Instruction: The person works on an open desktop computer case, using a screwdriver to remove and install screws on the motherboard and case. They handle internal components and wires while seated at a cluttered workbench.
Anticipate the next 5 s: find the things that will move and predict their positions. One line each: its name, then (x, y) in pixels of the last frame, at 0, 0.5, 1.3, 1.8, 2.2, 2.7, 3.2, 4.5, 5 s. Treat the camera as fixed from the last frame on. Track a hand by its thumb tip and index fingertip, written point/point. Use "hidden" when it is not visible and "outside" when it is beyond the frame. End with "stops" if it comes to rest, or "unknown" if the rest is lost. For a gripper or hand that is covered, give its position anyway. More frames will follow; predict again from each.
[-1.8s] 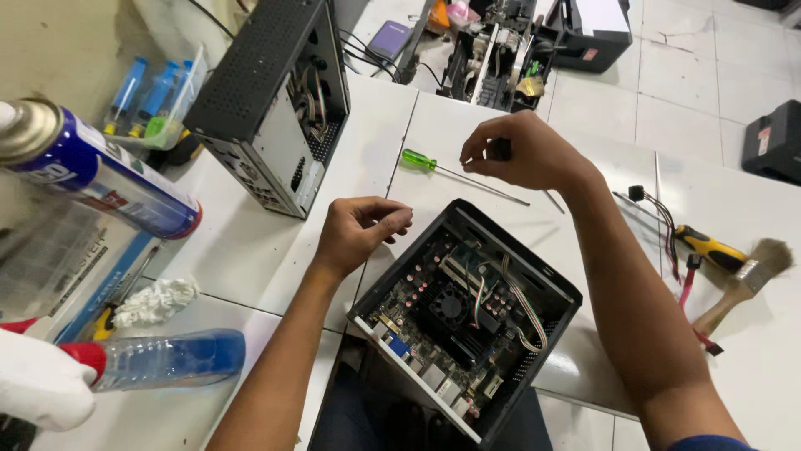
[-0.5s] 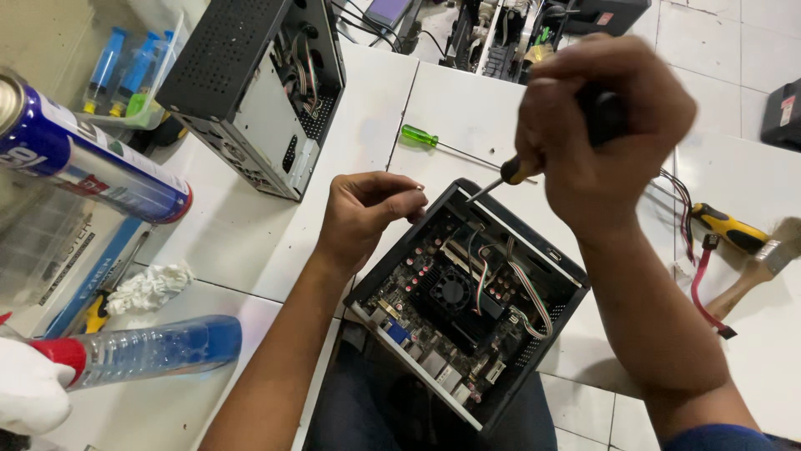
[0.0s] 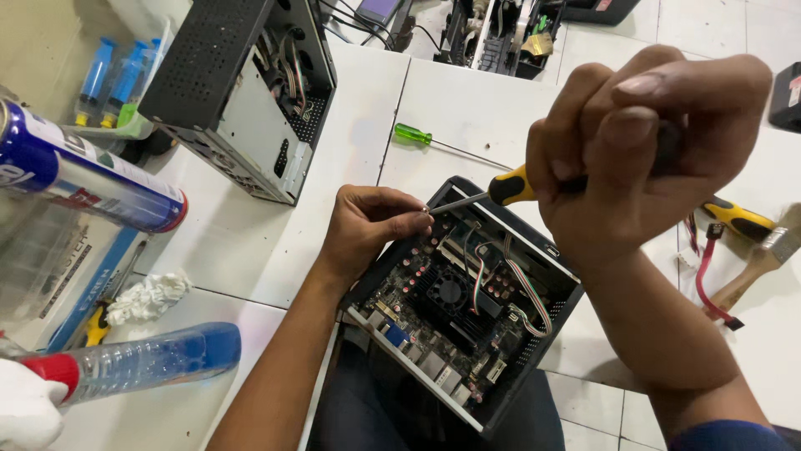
yellow and black screwdriver: (523, 183) (507, 184) (494, 101) (463, 87) (456, 90) (463, 87) (476, 78) (495, 75) (667, 94)
small metal screw: (427, 209) (425, 208) (379, 178) (337, 157) (331, 154) (341, 151) hidden hidden hidden
left hand: (427, 223)/(425, 211) (425, 218)/(424, 211) (384, 190)/(374, 178) (347, 164)/(339, 154) (344, 161)/(330, 151) (352, 165)/(332, 139) (365, 165)/(358, 153) (374, 156)/(371, 152) (383, 149)/(378, 146)
right hand: (632, 112)/(645, 99) (598, 109)/(610, 113) (514, 51)/(523, 73) (510, 46)/(501, 53) (500, 50)/(491, 56) (506, 44)/(494, 61) (515, 32)/(514, 43) (510, 50)/(523, 53) (639, 80)/(638, 54)

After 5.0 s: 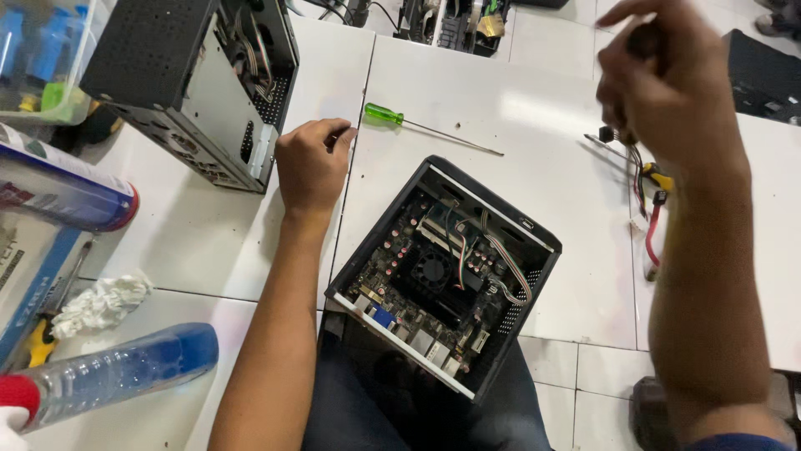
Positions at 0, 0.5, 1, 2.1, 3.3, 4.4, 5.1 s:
yellow and black screwdriver: (632, 69) (581, 92) (534, 113) (435, 92) (517, 54) (526, 53) (652, 110)
small metal screw: hidden hidden hidden (389, 107) (392, 101) (398, 108) (499, 150)
left hand: (354, 130)/(349, 126) (369, 118)/(357, 114) (353, 123)/(347, 118) (396, 119)/(376, 108) (404, 116)/(377, 80) (409, 128)/(377, 74) (472, 223)/(470, 195)
right hand: (607, 56)/(607, 30) (477, 204)/(477, 190) (522, 59)/(504, 63) (570, 83)/(573, 96) (583, 82)/(550, 70) (615, 26)/(582, 35) (734, 84)/(686, 76)

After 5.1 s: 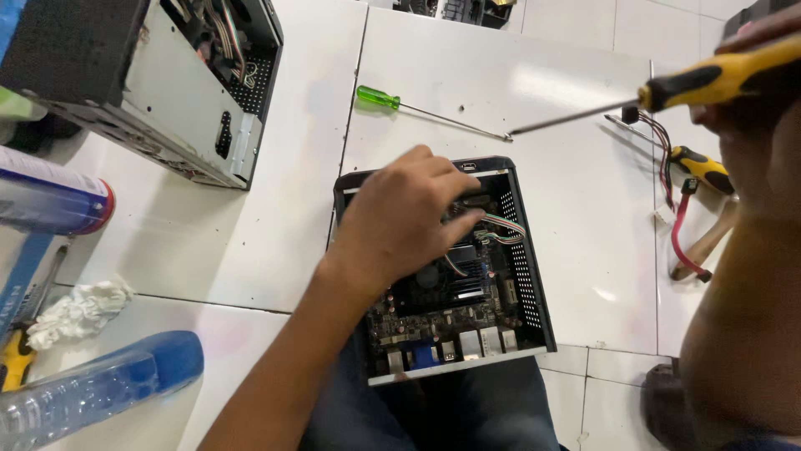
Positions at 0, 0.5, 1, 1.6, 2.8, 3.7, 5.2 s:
yellow and black screwdriver: (695, 85) (625, 192) (585, 204) (572, 211) (548, 164) (518, 165) (515, 167)
small metal screw: (511, 134) (508, 200) (499, 195) hidden hidden hidden hidden
left hand: (479, 219)/(477, 187) (485, 267)/(477, 244) (484, 269)/(479, 247) (483, 269)/(473, 251) (482, 270)/(474, 250) (483, 269)/(475, 248) (481, 265)/(475, 242)
right hand: outside/(739, 42) (658, 145)/(655, 161) (561, 182)/(593, 194) (516, 199)/(567, 202) (505, 155)/(563, 118) (532, 180)/(504, 150) (490, 133)/(524, 114)

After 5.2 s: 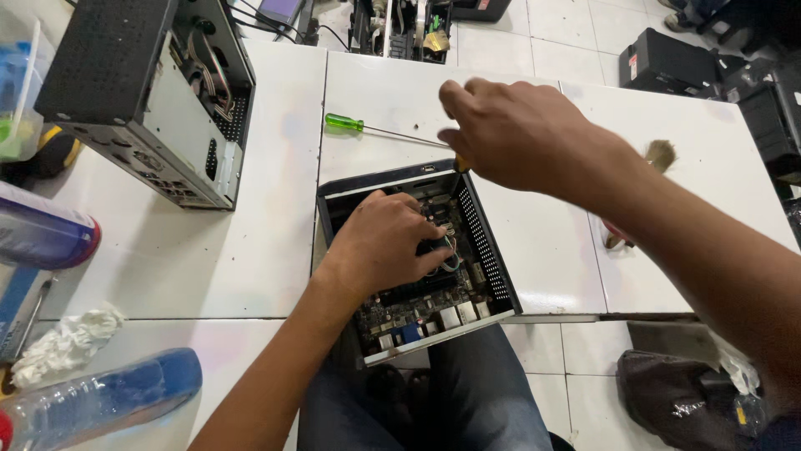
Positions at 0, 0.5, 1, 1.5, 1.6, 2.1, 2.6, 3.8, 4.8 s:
right hand: (440, 136)/(464, 120) (450, 165)/(454, 142) (454, 131)/(477, 125) (473, 169)/(469, 162) (453, 149)/(486, 136) (462, 166)/(451, 132) (463, 143)/(463, 131) (445, 137)/(458, 120) (463, 175)/(477, 152)

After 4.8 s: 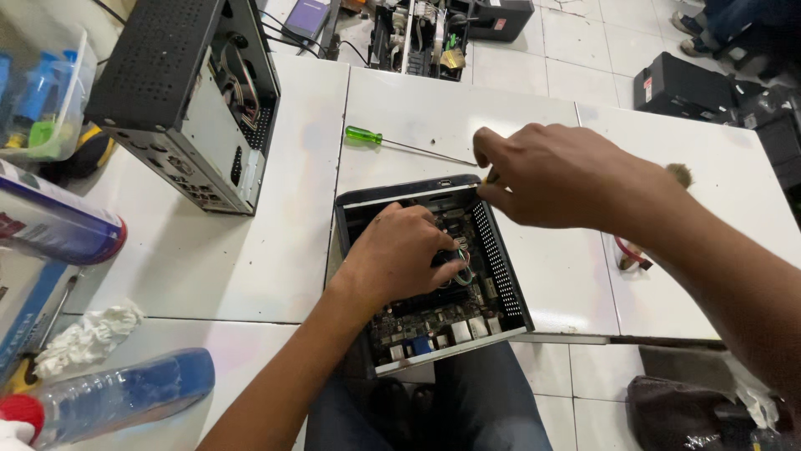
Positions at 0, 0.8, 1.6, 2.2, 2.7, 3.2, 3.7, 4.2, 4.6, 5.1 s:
yellow and black screwdriver: (491, 178) (493, 170) (487, 167) (490, 173) (491, 172) (491, 184) (486, 165) (487, 184) (566, 107) (445, 129)
right hand: (478, 192)/(492, 169) (493, 147)/(513, 144) (492, 174)/(476, 146) (501, 185)/(489, 180) (487, 189)/(494, 158) (483, 206)/(484, 183) (475, 166)/(475, 142) (474, 176)/(536, 192) (567, 55)/(570, 67) (437, 142)/(436, 135)

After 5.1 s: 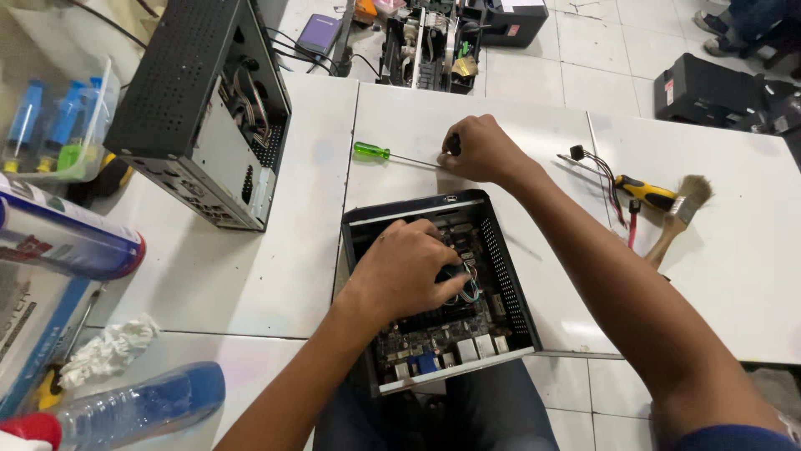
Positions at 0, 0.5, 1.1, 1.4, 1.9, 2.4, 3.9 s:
yellow and black screwdriver: (453, 145) (453, 137) (485, 117) (501, 115) (494, 121) (529, 118) (602, 97)
small metal screw: hidden hidden (428, 113) (442, 100) (444, 105) (410, 106) (406, 113)
left hand: (467, 280)/(455, 264) (467, 274)/(459, 256) (435, 121)/(428, 101) (445, 114)/(437, 97) (438, 119)/(443, 103) (402, 110)/(390, 97) (393, 130)/(400, 110)
right hand: (445, 158)/(444, 151) (443, 148)/(448, 145) (423, 114)/(429, 114) (440, 101)/(459, 108) (435, 110)/(448, 126) (491, 103)/(459, 73) (696, 51)/(631, 56)

